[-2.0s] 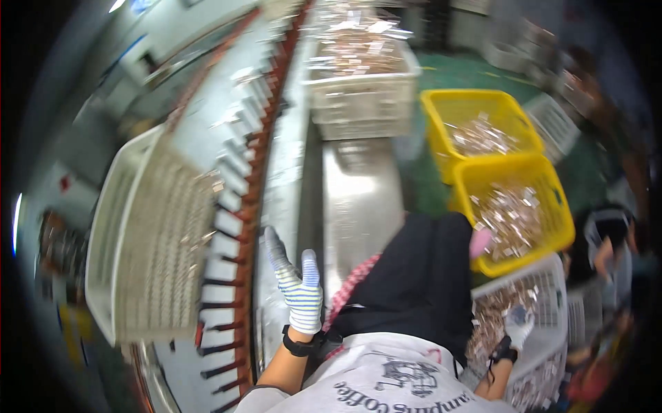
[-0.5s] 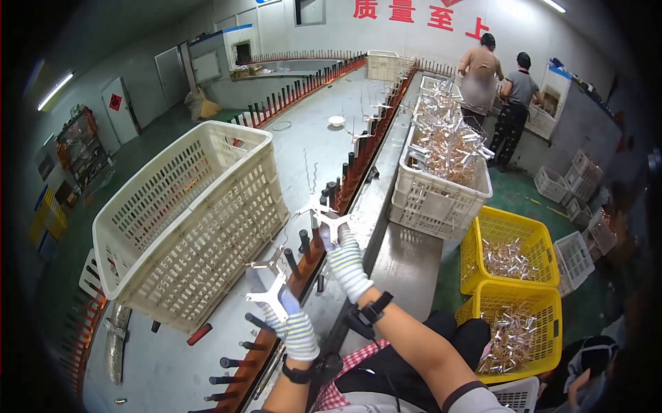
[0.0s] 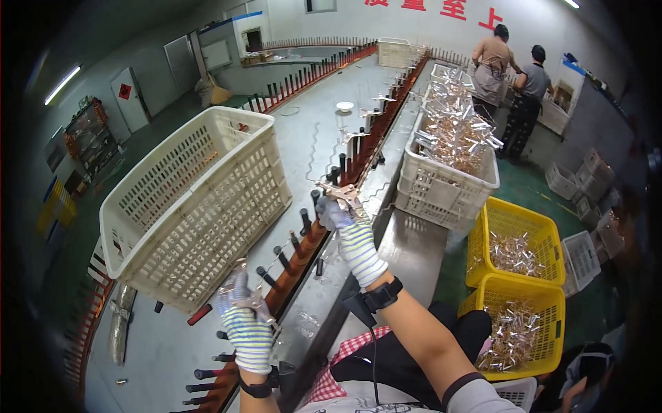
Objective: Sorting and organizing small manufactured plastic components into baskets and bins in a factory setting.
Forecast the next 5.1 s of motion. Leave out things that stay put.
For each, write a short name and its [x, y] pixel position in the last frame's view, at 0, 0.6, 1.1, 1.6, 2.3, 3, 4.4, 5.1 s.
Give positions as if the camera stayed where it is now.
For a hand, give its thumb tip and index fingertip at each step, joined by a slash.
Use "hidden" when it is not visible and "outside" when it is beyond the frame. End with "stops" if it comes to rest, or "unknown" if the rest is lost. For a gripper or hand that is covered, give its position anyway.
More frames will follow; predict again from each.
bunch of shiny rose-gold components: [250, 299] [270, 286] [270, 267] [269, 275] [521, 334] hidden hidden hidden
bunch of shiny rose-gold components: [340, 194] [349, 174] [328, 185] [338, 174] [477, 402] hidden hidden hidden
bunch of shiny rose-gold components: hidden hidden hidden hidden [328, 170] [292, 210] [290, 195] [301, 194]
left hand: [255, 296]/[246, 278] [295, 282]/[281, 255] [282, 263]/[272, 246] [279, 267]/[267, 249] [515, 352]/[524, 339] [306, 224]/[286, 213] [299, 195]/[295, 183] [310, 189]/[305, 181]
right hand: [341, 201]/[333, 193] [359, 177]/[350, 172] [325, 193]/[324, 187] [325, 182]/[327, 174] [507, 382]/[508, 376] [505, 334]/[500, 326] [474, 323]/[464, 316] [477, 325]/[467, 318]

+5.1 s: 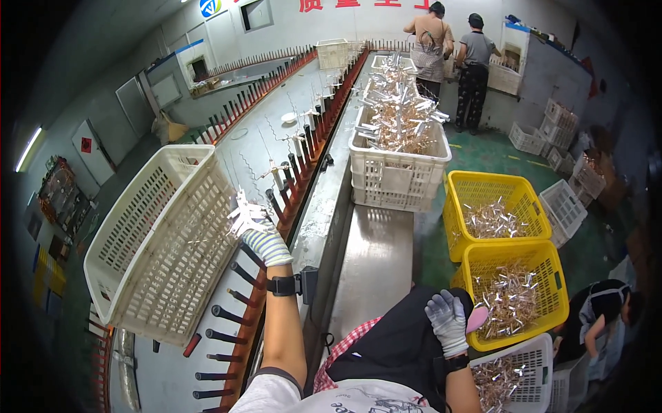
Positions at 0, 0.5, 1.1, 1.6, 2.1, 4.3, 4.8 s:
bunch of shiny rose-gold components: [246, 215] [254, 203] [415, 281] [503, 383] hidden hidden hidden
bunch of shiny rose-gold components: hidden hidden hidden hidden [221, 273] [409, 272] [509, 384]
left hand: [250, 209]/[244, 202] [260, 204]/[250, 191] [446, 305]/[449, 280] [497, 383]/[510, 361] [260, 298]/[230, 286] [414, 295]/[418, 272] [497, 385]/[512, 359]
right hand: [457, 298]/[444, 293] [448, 295]/[433, 291] [460, 336]/[486, 300] [505, 397]/[500, 393] [480, 300]/[469, 295] [428, 327]/[455, 287] [522, 390]/[518, 385]

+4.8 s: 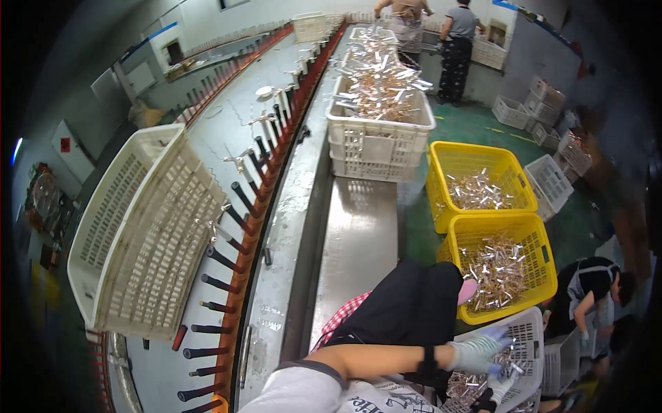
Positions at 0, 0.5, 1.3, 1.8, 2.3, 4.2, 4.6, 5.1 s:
bunch of shiny rose-gold components: hidden [205, 271] [190, 266] [204, 250] [217, 231] [180, 273] [181, 274] [335, 240]
bunch of shiny rose-gold components: hidden hidden hidden hidden hidden [247, 178] [250, 173] [463, 240]
left hand: [493, 364]/[508, 338] [226, 276]/[201, 270] [203, 259]/[194, 251] [214, 242]/[215, 242] [233, 231]/[228, 229] [181, 265]/[179, 247] [183, 265]/[179, 248] [346, 255]/[349, 240]
right hand: [515, 369]/[511, 364] [477, 273]/[468, 268] unknown

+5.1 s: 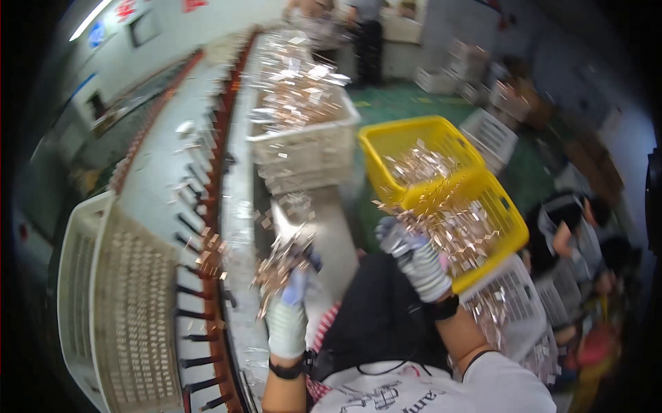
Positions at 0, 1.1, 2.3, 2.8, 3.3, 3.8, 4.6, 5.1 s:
bunch of shiny rose-gold components: hidden [179, 292] [182, 216] [177, 220] [175, 226] [492, 281] hidden hidden
left hand: [298, 276]/[298, 259] [190, 292]/[177, 294] [184, 208]/[177, 197] [183, 208]/[181, 209] [170, 214]/[166, 208] [496, 275]/[491, 274] [169, 252]/[163, 247] [176, 239]/[171, 240]
right hand: [415, 225]/[392, 221] [420, 245]/[409, 244] [401, 257]/[386, 257] [399, 257]/[383, 256] [399, 257]/[383, 256] [490, 286]/[482, 275] [450, 255]/[437, 253] [417, 266]/[401, 263]

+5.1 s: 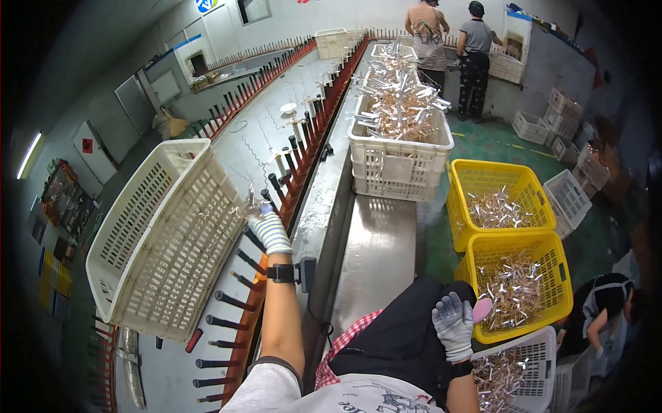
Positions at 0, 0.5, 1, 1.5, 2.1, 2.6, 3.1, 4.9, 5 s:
bunch of shiny rose-gold components: [248, 208] [276, 189] [281, 176] [270, 173] [516, 380] [498, 370] hidden hidden hidden
bunch of shiny rose-gold components: hidden hidden hidden hidden hidden [252, 216] [261, 203] [295, 189] [276, 189]
left hand: [261, 201]/[256, 199] [281, 181]/[273, 186] [288, 173]/[282, 172] [287, 185]/[286, 185] [481, 392]/[510, 376] [270, 221]/[246, 221] [270, 205]/[260, 204] [292, 198]/[280, 194] [277, 186]/[268, 176]
right hand: [467, 303]/[455, 295] [472, 304]/[460, 295] [474, 303]/[461, 294] [468, 305]/[456, 296] [513, 397]/[523, 390] [516, 371]/[510, 367] [460, 303]/[448, 296] unknown

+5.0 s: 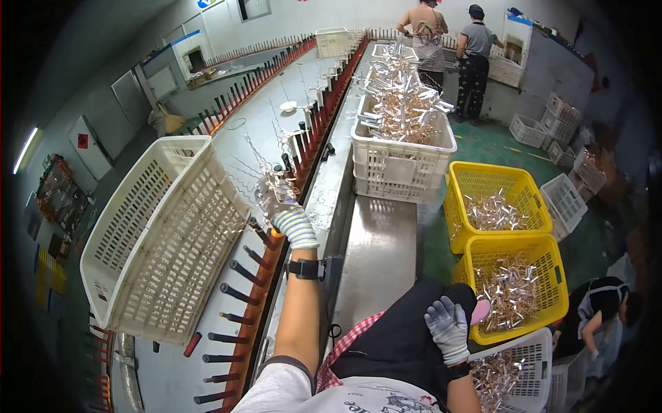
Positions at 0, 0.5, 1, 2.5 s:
bunch of shiny rose-gold components: [273, 190] [344, 212] [493, 404] hidden
left hand: [275, 187]/[266, 177] [397, 236]/[392, 210] [520, 394]/[529, 376] [233, 260]/[226, 253]
right hand: [459, 305]/[446, 299] [472, 330]/[473, 304] outside [451, 297]/[438, 293]

